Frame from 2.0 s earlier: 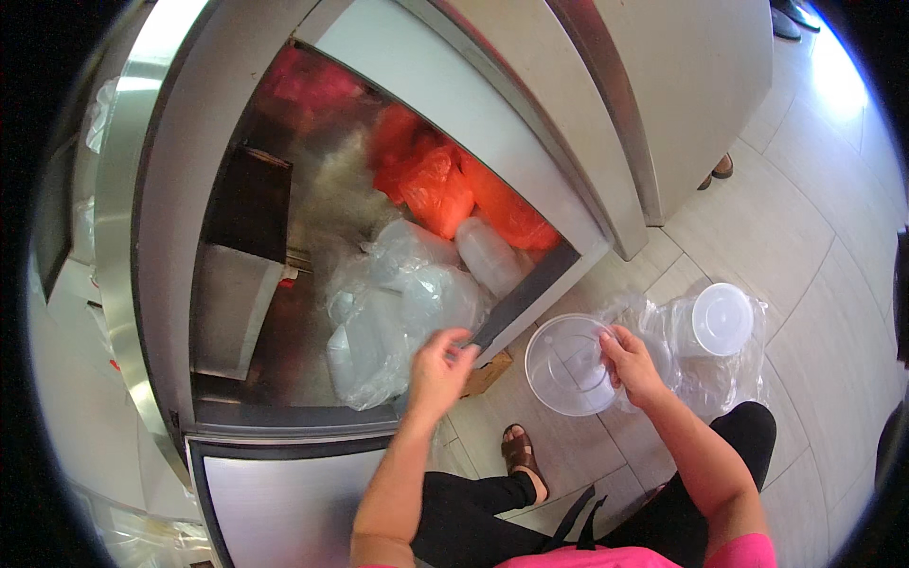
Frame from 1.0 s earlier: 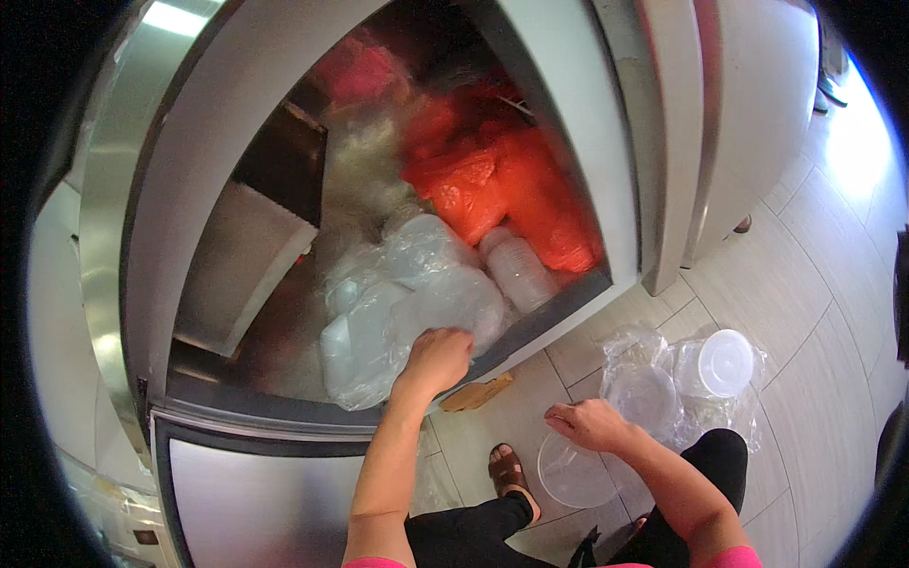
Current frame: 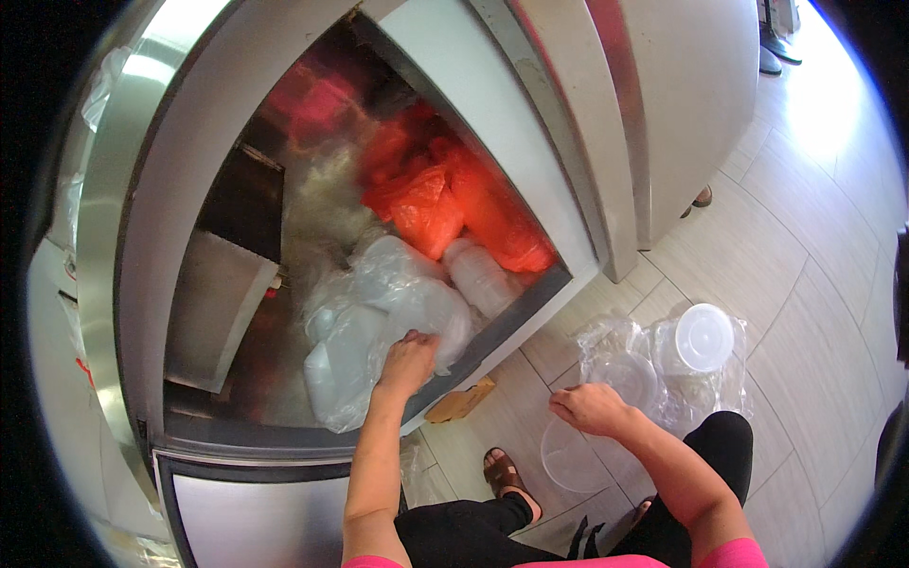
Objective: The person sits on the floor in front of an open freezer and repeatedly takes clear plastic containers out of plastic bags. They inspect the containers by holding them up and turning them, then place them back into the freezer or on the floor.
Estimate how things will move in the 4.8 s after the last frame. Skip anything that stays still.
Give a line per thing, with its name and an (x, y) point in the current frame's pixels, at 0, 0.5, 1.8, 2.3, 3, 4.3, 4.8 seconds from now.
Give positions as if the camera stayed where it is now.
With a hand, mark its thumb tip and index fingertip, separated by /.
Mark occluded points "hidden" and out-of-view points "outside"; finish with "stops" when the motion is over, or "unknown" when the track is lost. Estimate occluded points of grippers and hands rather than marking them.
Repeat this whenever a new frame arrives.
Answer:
clear plastic bowl: (582, 452) (584, 449) (565, 333) (645, 329) (646, 332) (618, 360) (617, 354)
clear round plastic lid: hidden hidden (648, 450) (610, 301) (643, 325) (618, 356) (618, 352)
left hand: (426, 355)/(430, 346) (421, 346)/(422, 336) (609, 436)/(642, 420) (571, 274)/(579, 273) (602, 283)/(586, 294) (606, 279)/(608, 299) (603, 281)/(609, 297)
right hand: (552, 407)/(561, 405) (554, 407)/(566, 406) (611, 336)/(596, 326) (690, 327)/(672, 320) (680, 341)/(683, 311) (650, 346)/(649, 318) (663, 332)/(644, 322)

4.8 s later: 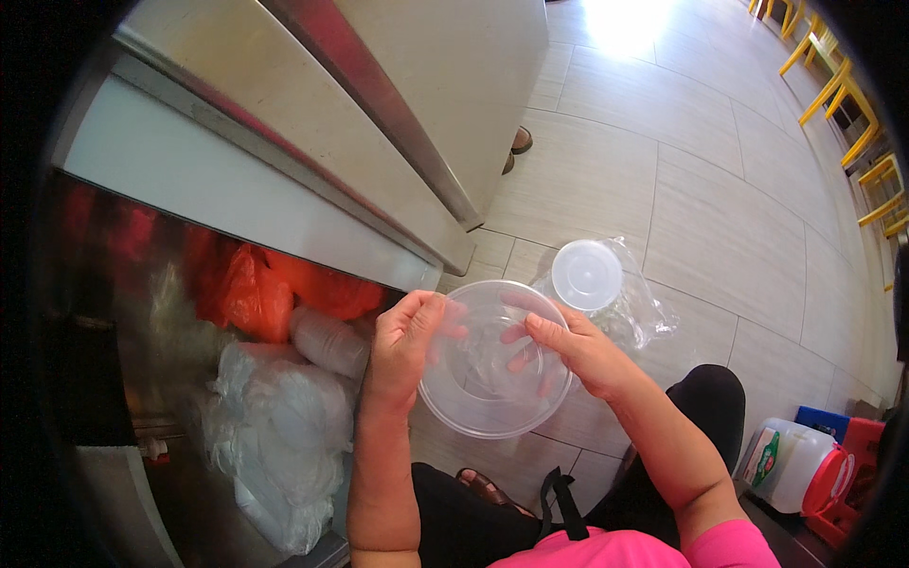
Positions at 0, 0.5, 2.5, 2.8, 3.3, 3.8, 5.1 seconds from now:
clear plastic bowl: (494, 361) (503, 390) (539, 295) (558, 281) (545, 294) (541, 294) (516, 320)
clear round plastic lid: (493, 358) (503, 388) (524, 290) (540, 271) (519, 286) (514, 286) (494, 314)
left hand: (434, 295)/(453, 305) (477, 323)/(487, 324) (462, 303)/(494, 306) (489, 334)/(490, 309) (485, 352)/(502, 310) (483, 350)/(496, 314) (444, 347)/(436, 285)
right hand: (531, 312)/(508, 307) (533, 308)/(505, 329) (586, 321)/(565, 238) (576, 285)/(586, 251) (550, 293)/(569, 257) (547, 295)/(563, 254) (515, 372)/(513, 273)

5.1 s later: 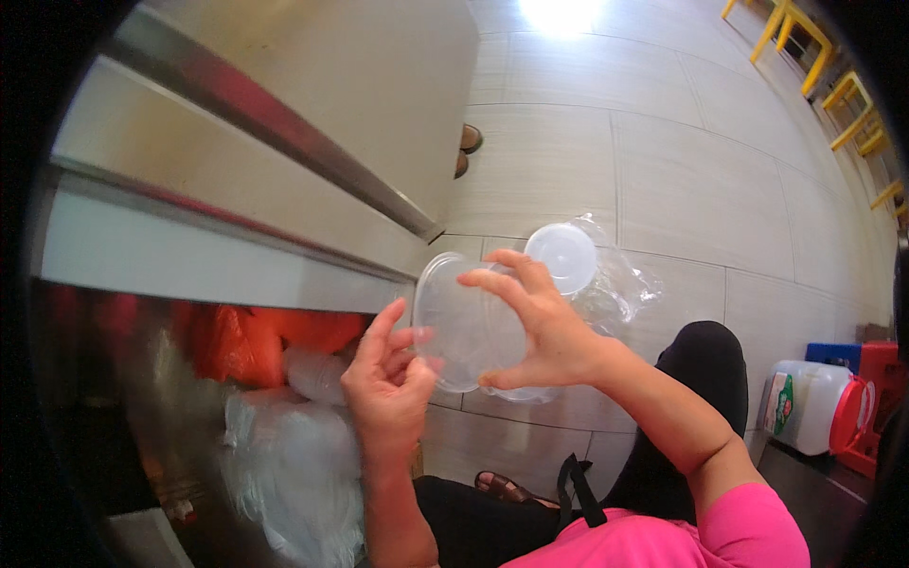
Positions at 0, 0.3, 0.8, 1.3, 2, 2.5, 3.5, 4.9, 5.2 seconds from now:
clear plastic bowl: (480, 324) (471, 345) (460, 384) (524, 257) (699, 146) (710, 155) (674, 164) (667, 182) (657, 184)
clear round plastic lid: (457, 322) (450, 342) (436, 383) (396, 328) (469, 304) (491, 240) (590, 148) (636, 159) (547, 103)
left hand: (417, 364)/(397, 305) (402, 372)/(399, 327) (393, 362)/(384, 315) (379, 339)/(366, 314) (436, 316)/(438, 309) (451, 298)/(449, 279) (472, 230)/(490, 187) (371, 275)/(411, 154) (286, 249)/(331, 136)
right hand: (493, 375)/(465, 279) (486, 392)/(448, 314) (494, 423)/(434, 392) (576, 285)/(525, 203) (777, 174)/(679, 118) (767, 182)/(695, 131) (739, 183)/(666, 142) (743, 199)/(671, 169) (735, 198)/(665, 170)

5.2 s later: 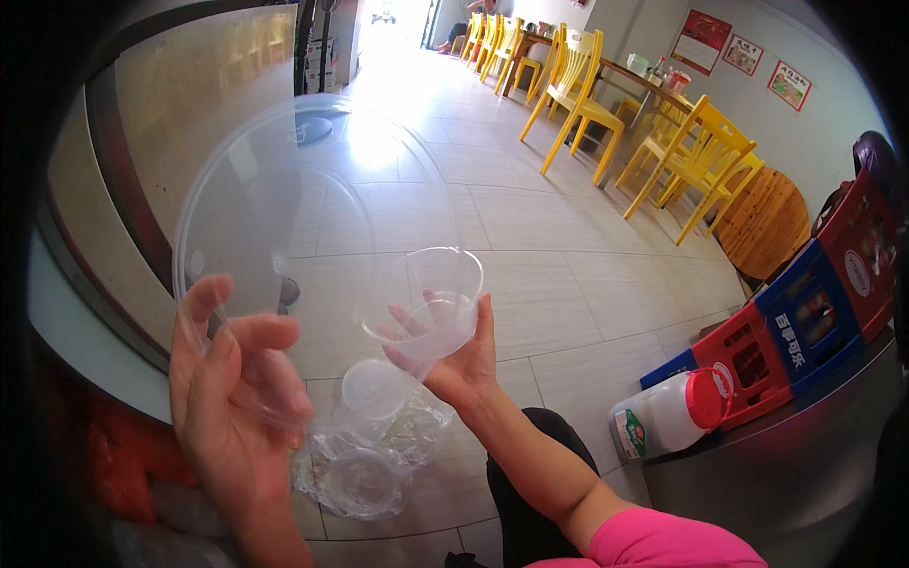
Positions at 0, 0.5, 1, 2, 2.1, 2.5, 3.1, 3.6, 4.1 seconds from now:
clear plastic bowl: (423, 302) (429, 298) (422, 295) (426, 300) (421, 306) (463, 293) (450, 309) (436, 317) (422, 326)
clear round plastic lid: (315, 263) (315, 261) (340, 276) (333, 291) (330, 345) (346, 440) (365, 485) stops
left hand: (204, 326)/(219, 276) (254, 304)/(252, 269) (284, 312)/(281, 268) (280, 332)/(277, 281) (280, 353)/(277, 306) (338, 448)/(350, 429) (375, 520)/(390, 500) (383, 524)/(387, 492) (373, 518)/(386, 493)
right hand: (488, 294)/(429, 291) (493, 292)/(434, 289) (480, 284)/(429, 283) (486, 283)/(433, 283) (480, 286)/(431, 292) (524, 279)/(472, 284) (517, 293)/(444, 296) (505, 299)/(429, 303) (492, 302)/(418, 309)

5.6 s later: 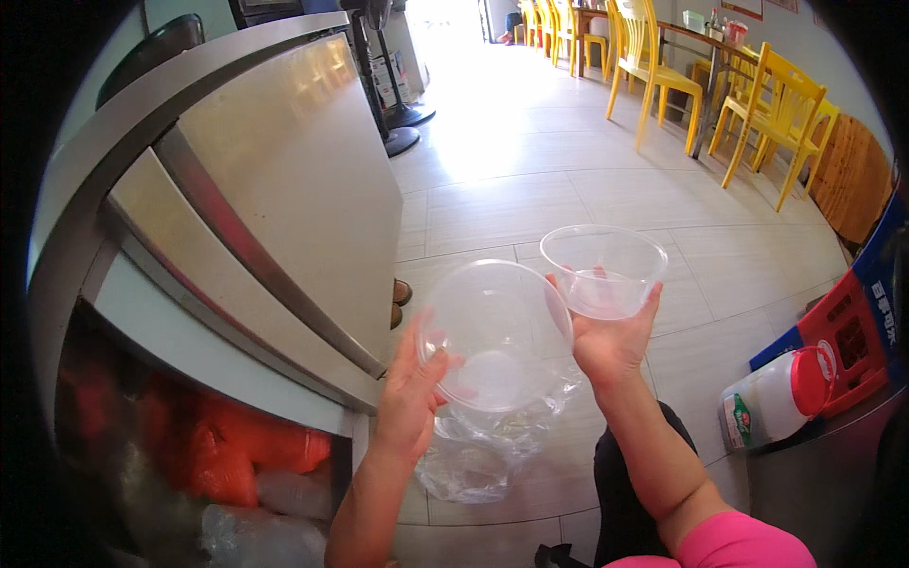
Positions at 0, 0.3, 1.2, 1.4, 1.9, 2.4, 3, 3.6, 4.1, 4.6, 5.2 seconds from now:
clear plastic bowl: (604, 270) (599, 274) (598, 274) (586, 280) (588, 277) (579, 279) (499, 354) (483, 352) (496, 357) (474, 379) (487, 369)
clear round plastic lid: (494, 335) (526, 368) (531, 380) (519, 378) (489, 421) (557, 447) stops
clear plastic bowl: (494, 345) (527, 370) (533, 381) (520, 379) (525, 378) (492, 359) (479, 347) (488, 351) (504, 352) (475, 365) (497, 356)
left hand: (443, 357)/(430, 313) (484, 375)/(471, 331) (486, 379)/(483, 340) (479, 375)/(474, 339) (482, 377)/(481, 352) (449, 371)/(451, 358) (505, 444)/(477, 409) (462, 442)/(451, 413) (478, 453)/(442, 404) (477, 454)/(401, 389) (487, 450)/(425, 383)
right hand: (653, 284)/(594, 265) (656, 283)/(596, 270) (658, 280)/(596, 273) (651, 282)/(588, 273) (648, 282)/(588, 272) (640, 271)/(587, 272) (555, 323)/(482, 322) (543, 331)/(476, 325) (542, 330)/(484, 317) (520, 343)/(461, 345) (534, 333)/(472, 333)

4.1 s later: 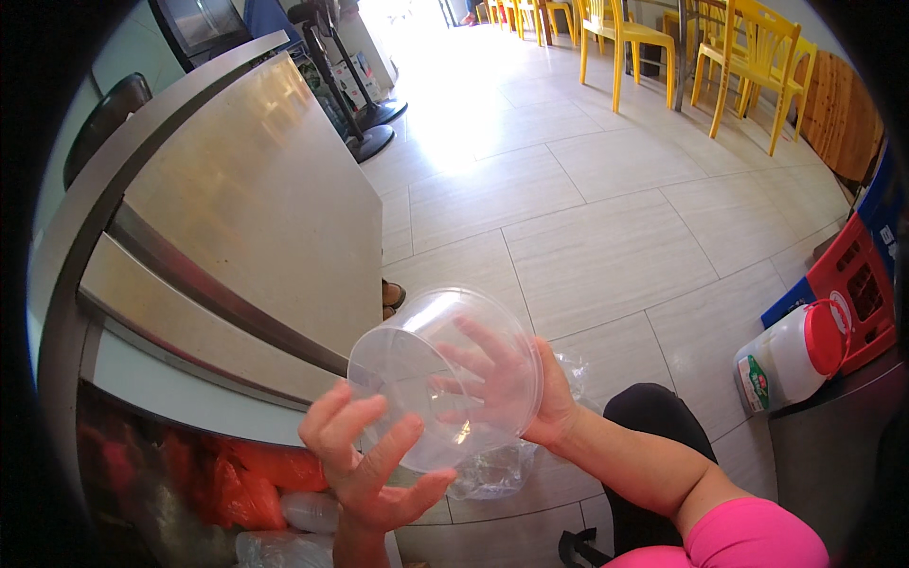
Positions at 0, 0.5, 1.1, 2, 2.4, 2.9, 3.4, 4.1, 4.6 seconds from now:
clear plastic bowl: (472, 364) (453, 388) (465, 377) (474, 360) (492, 340) (507, 342) (497, 336) (483, 344) (471, 342)
clear plastic bowl: (433, 388) (409, 404) (426, 399) (445, 393) (505, 354) (512, 364) (508, 359) (484, 361) (474, 365)
left hand: (456, 469)/(408, 428) (453, 472)/(361, 419) (463, 467)/(384, 410) (487, 461)/(435, 417) (469, 439)/(391, 358) (433, 420)/(396, 364) (425, 407)/(409, 365) (397, 388)/(395, 365) (397, 385)/(395, 363)
right hand: (515, 330)/(456, 321) (494, 346)/(438, 353) (508, 333)/(446, 339) (527, 318)/(471, 310) (547, 304)/(490, 293) (558, 299)/(515, 279) (544, 301)/(512, 275) (536, 308)/(502, 291) (532, 302)/(495, 279)

